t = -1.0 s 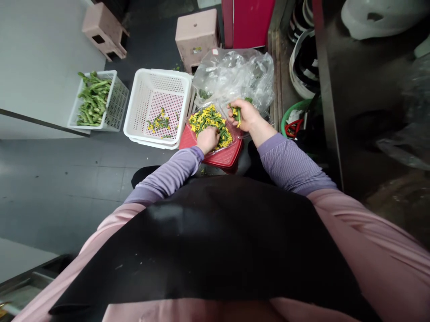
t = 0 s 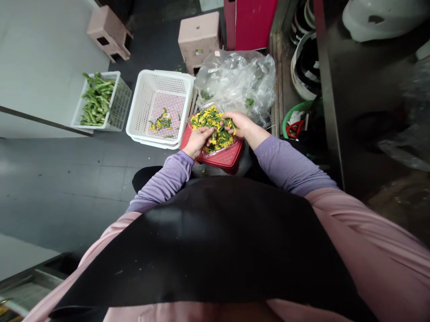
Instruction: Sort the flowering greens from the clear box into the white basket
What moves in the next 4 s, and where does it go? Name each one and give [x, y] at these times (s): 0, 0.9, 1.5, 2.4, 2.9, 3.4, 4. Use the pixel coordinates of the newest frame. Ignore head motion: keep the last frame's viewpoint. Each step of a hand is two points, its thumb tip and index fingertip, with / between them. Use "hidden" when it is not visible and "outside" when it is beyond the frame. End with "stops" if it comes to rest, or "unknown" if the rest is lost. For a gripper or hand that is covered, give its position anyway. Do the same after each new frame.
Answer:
bunch of yellow flowering greens: [232, 123] [231, 127] [239, 110] [234, 114] [229, 123] stops
left hand: [218, 126]/[213, 134] [216, 132]/[218, 130] [226, 136]/[230, 136] [217, 132]/[215, 133] [212, 127]/[212, 134] [215, 131]/[216, 133] [219, 128]/[218, 132]

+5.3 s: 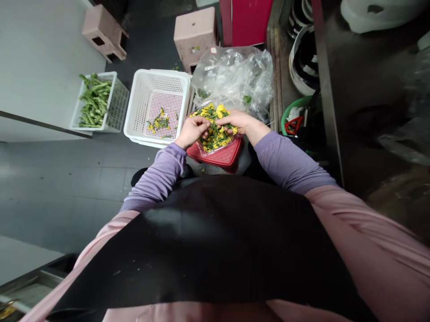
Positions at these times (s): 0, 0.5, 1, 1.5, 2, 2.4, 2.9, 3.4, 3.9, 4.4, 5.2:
bunch of yellow flowering greens: [225, 121] [231, 112] [231, 112] [229, 117] [226, 120] [231, 113] [226, 121] [220, 123] [228, 115] [225, 118] [224, 123]
left hand: [210, 124]/[211, 126] [212, 133]/[213, 134] [214, 137]/[217, 136] [213, 124]/[210, 125] [208, 125]/[210, 126] [213, 138]/[216, 138] [208, 125]/[207, 128] [211, 130]/[208, 131] [214, 137]/[213, 138] [209, 132]/[211, 133] [211, 128]/[212, 131]
right hand: [212, 124]/[214, 119] [217, 110]/[216, 109] [219, 111]/[224, 107] [216, 117]/[221, 115] [212, 120]/[212, 117] [220, 109]/[221, 109] [216, 123]/[219, 120] [214, 132]/[212, 121] [216, 119]/[220, 115] [216, 125]/[219, 118] [216, 129]/[217, 124]

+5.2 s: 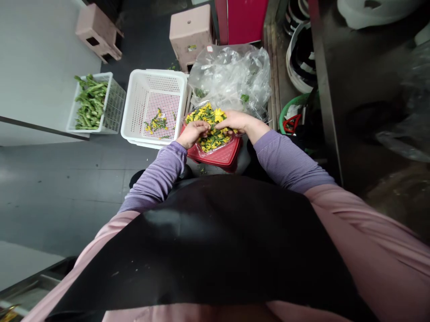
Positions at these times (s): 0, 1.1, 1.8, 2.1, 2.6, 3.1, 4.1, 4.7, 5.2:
bunch of yellow flowering greens: [222, 123] [225, 120] [227, 118] [220, 124] [218, 123] [228, 111] [223, 117] [222, 122] [216, 123]
left hand: [209, 128]/[210, 131] [215, 128]/[213, 131] [210, 136]/[209, 137] [207, 125]/[205, 125] [205, 132]/[206, 134] [211, 137]/[212, 138] [212, 136]/[209, 141] [209, 130]/[206, 130] [213, 125]/[207, 128]
right hand: [214, 129]/[215, 124] [211, 119]/[213, 120] [216, 120]/[216, 118] [207, 129]/[210, 126] [215, 133]/[214, 125] [212, 117]/[213, 115] [214, 126]/[213, 121] [213, 130]/[213, 126] [211, 134]/[211, 125]

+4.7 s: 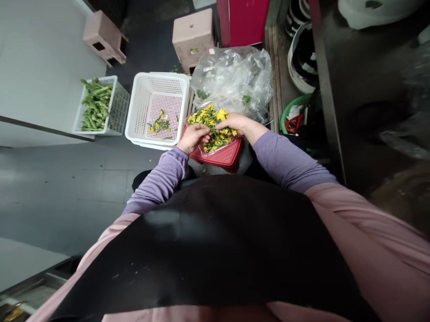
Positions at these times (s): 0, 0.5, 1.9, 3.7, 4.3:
bunch of yellow flowering greens: [224, 123] [218, 124] hidden [158, 118] [158, 118]
left hand: [211, 131]/[208, 130] [216, 125]/[210, 128] [211, 137]/[215, 129] [209, 148]/[215, 146] [216, 142]/[219, 142]

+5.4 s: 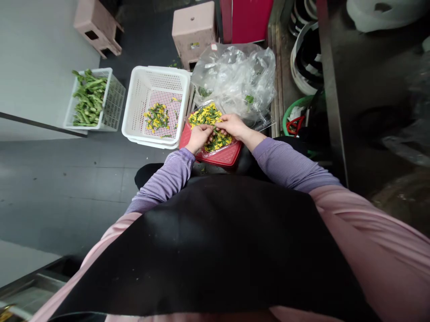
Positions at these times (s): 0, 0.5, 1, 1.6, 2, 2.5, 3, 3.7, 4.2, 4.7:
bunch of yellow flowering greens: [215, 126] [217, 129] [215, 129] [219, 118] [236, 112] [219, 126] [233, 111] [216, 127] [219, 125] [220, 124]
left hand: [215, 128]/[215, 131] [213, 128]/[211, 128] [212, 130]/[212, 131] [215, 125]/[214, 127] [222, 140]/[222, 139] [219, 121]/[218, 122] [226, 141]/[228, 141] [217, 126]/[210, 129] [221, 120]/[214, 126] [219, 130]/[213, 132]

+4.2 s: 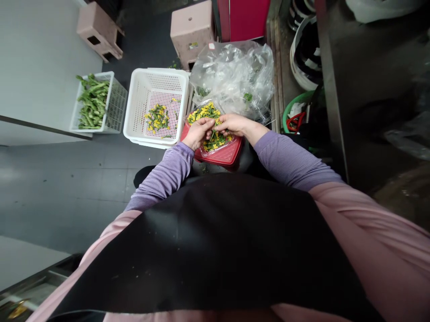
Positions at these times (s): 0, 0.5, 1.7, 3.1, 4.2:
bunch of yellow flowering greens: [216, 124] [218, 123] [228, 117] [219, 120] [218, 119]
left hand: [218, 119]/[212, 125] [217, 129]/[211, 132] [222, 140]/[220, 139] [214, 132]/[210, 136] [214, 131]/[213, 129]
right hand: [212, 132]/[217, 127] [213, 129]/[214, 123] [218, 106]/[223, 109] [215, 126]/[215, 125] [213, 121]/[213, 121]

